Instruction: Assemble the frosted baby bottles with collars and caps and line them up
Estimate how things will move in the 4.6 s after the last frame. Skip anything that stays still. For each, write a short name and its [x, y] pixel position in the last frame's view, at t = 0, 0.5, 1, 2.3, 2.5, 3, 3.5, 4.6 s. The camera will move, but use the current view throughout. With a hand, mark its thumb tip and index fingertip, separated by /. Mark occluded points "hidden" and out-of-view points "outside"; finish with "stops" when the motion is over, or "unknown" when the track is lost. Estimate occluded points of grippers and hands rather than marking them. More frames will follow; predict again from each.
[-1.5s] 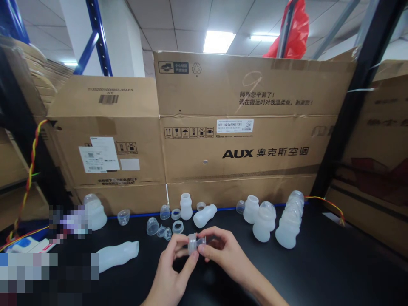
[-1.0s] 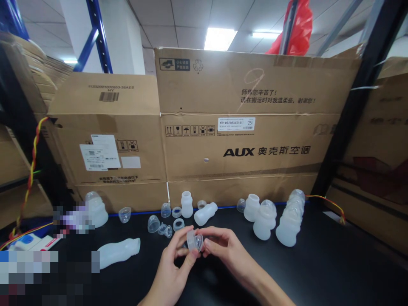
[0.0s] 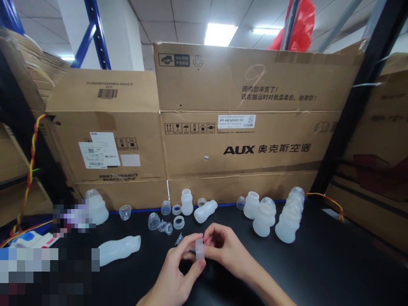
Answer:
clear screw collar: [200, 249] [204, 262] [204, 263] [200, 258] [202, 261] [201, 254] [188, 232] [191, 228]
clear silicone nipple: [195, 250] [195, 264] [195, 264] [199, 252] [201, 255] [200, 251] [181, 232] [185, 221]
frosted baby bottle: [205, 212] [205, 212] [205, 212] [205, 212] [209, 216] [215, 223] [207, 239] [202, 250]
left hand: [203, 261]/[202, 239] [207, 278]/[200, 250] [210, 284]/[209, 253] [199, 249]/[203, 250] [201, 252]/[204, 255] [202, 262]/[203, 247] [190, 238]/[189, 226] [184, 231]/[180, 214]
right hand: [197, 255]/[204, 244] [192, 267]/[198, 250] [193, 269]/[197, 253] [208, 231]/[197, 212] [206, 227]/[204, 219] [215, 230]/[215, 226] [210, 242]/[204, 233] [205, 236]/[194, 243]

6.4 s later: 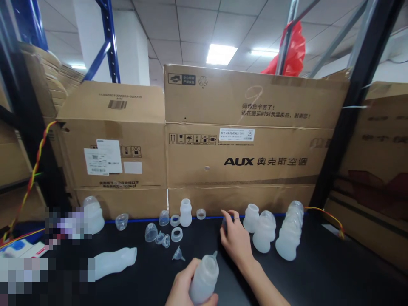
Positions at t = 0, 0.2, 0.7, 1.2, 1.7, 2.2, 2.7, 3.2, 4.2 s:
clear screw collar: hidden [204, 256] [195, 254] [200, 253] hidden hidden hidden hidden hidden
frosted baby bottle: hidden [194, 269] [185, 264] [195, 272] [231, 236] [241, 235] [224, 235] [224, 235] [226, 227]
clear dome cap: [226, 224] [218, 229] [205, 249] [207, 246] [227, 222] [240, 220] [251, 249] stops
frosted baby bottle: [251, 218] [251, 218] [251, 218] [251, 218] [251, 218] [251, 218] [249, 213] [232, 216] [170, 231]
right hand: [226, 226]/[223, 212] [218, 231]/[215, 222] [199, 262]/[197, 245] [195, 247]/[199, 235] [222, 228]/[226, 213] [234, 219]/[239, 212] [244, 207]/[241, 203] [235, 212]/[231, 203] [234, 233]/[226, 223]

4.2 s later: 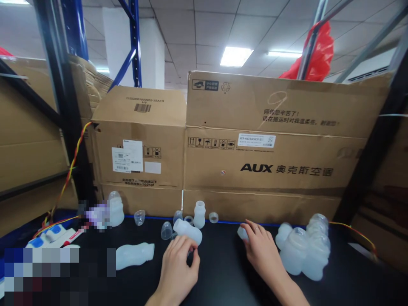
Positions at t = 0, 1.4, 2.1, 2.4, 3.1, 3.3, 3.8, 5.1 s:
frosted baby bottle: [188, 231] [216, 232] [218, 225] stops
clear screw collar: [195, 234] [195, 234] [197, 260] [201, 254] [208, 255] [211, 259] [214, 252] [206, 245]
clear silicone nipple: [212, 254] [212, 254] [226, 255] [242, 249] [229, 257] [226, 257] [225, 253] [215, 244]
left hand: [192, 252]/[196, 256] [202, 261]/[198, 241] [201, 269]/[204, 252] [204, 252]/[206, 250] [207, 244]/[206, 243] [208, 246]/[207, 243] [213, 248]/[215, 245] [203, 241]/[203, 238]
right hand: [250, 240]/[240, 228] [223, 252]/[214, 242] [216, 266]/[214, 265] [221, 244]/[223, 250] [212, 268]/[210, 265] [210, 275]/[206, 262] [216, 267]/[207, 258] [225, 266]/[212, 244]

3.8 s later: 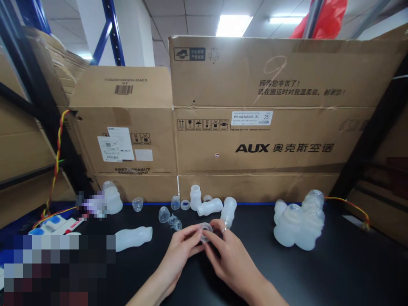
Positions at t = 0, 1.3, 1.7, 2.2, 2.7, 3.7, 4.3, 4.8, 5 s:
frosted baby bottle: [228, 210] [228, 210] [241, 206] [245, 206] stops
frosted baby bottle: [210, 207] [210, 207] [210, 207] [211, 207] [234, 206] [215, 237] [220, 240] [232, 264] [234, 269]
clear screw collar: [205, 232] [198, 226] [196, 229] [194, 223] [193, 222] [199, 230] [207, 222] [207, 243] [210, 246]
clear silicone nipple: [205, 234] [197, 225] [196, 229] [194, 221] [192, 222] [191, 229] [201, 216] [201, 238] [202, 241]
left hand: [205, 228]/[209, 225] [196, 222]/[198, 219] [199, 226]/[199, 222] [197, 221]/[194, 214] [191, 221]/[190, 213] [205, 237]/[202, 224] [195, 222]/[192, 218] [208, 254]/[210, 235] [209, 258]/[210, 232]
right hand: [209, 245]/[201, 237] [218, 243]/[205, 225] [240, 223]/[230, 214] [217, 225]/[214, 203] [232, 230]/[218, 209] [209, 244]/[208, 226] [214, 231]/[214, 218] [214, 228]/[205, 251] [214, 230]/[203, 259]

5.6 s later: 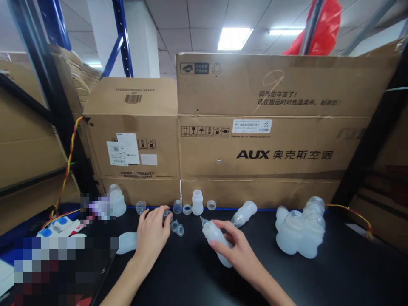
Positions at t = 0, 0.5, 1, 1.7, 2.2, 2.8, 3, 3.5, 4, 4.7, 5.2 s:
frosted baby bottle: [219, 243] [216, 247] [222, 244] [219, 247] [221, 268] [203, 265] [207, 257] [207, 256] [239, 230] [261, 216] [261, 221]
clear screw collar: [208, 228] [202, 237] [208, 239] [204, 240] [205, 244] [202, 242] [207, 241] [209, 238] [242, 218] [254, 214] [263, 210]
clear silicone nipple: [203, 220] [196, 232] hidden hidden hidden hidden hidden hidden hidden hidden hidden
clear dome cap: [167, 217] [198, 233] [203, 237] [200, 236] [200, 235] [202, 233] [207, 233] [209, 230] [243, 211] [254, 207] [264, 205]
left hand: [169, 217]/[171, 213] [197, 226]/[198, 224] [202, 231]/[202, 235] [199, 230]/[200, 225] [199, 237]/[204, 227] [197, 231]/[206, 230] [209, 247]/[207, 229] [204, 238]/[204, 232] [206, 247]/[208, 234] [197, 247]/[203, 245] [197, 247]/[205, 244]
right hand: [212, 242]/[210, 226] [211, 257]/[207, 233] [220, 252]/[211, 229] [213, 258]/[211, 224] [212, 260]/[202, 234] [213, 257]/[204, 222] [211, 254]/[205, 224] [210, 257]/[213, 238] [237, 225]/[242, 199] [249, 213]/[261, 195] [227, 225]/[231, 212]

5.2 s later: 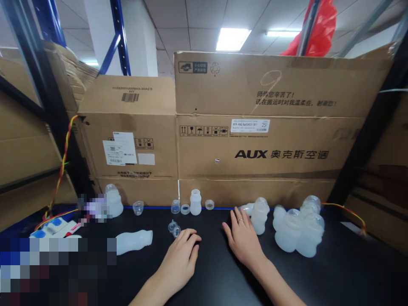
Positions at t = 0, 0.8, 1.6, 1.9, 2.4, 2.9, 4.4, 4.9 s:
clear screw collar: [209, 204] [209, 210] [213, 230] [211, 228] [202, 247] [205, 261] [205, 246] [216, 234]
clear silicone nipple: [176, 231] [185, 231] [200, 245] [205, 246] [205, 242] [211, 254] [203, 245] [211, 231]
left hand: [195, 246]/[203, 243] [180, 230]/[186, 229] [202, 240]/[200, 245] [203, 244]/[199, 250] [198, 247]/[202, 242] [201, 253]/[199, 263] [197, 235]/[189, 254] [177, 219]/[168, 235]
right hand: [225, 224]/[229, 211] [212, 218]/[210, 212] [217, 232]/[214, 222] [216, 228]/[211, 222] [203, 255]/[194, 255] [204, 276]/[205, 284] [207, 258]/[201, 241] [217, 242]/[213, 228]

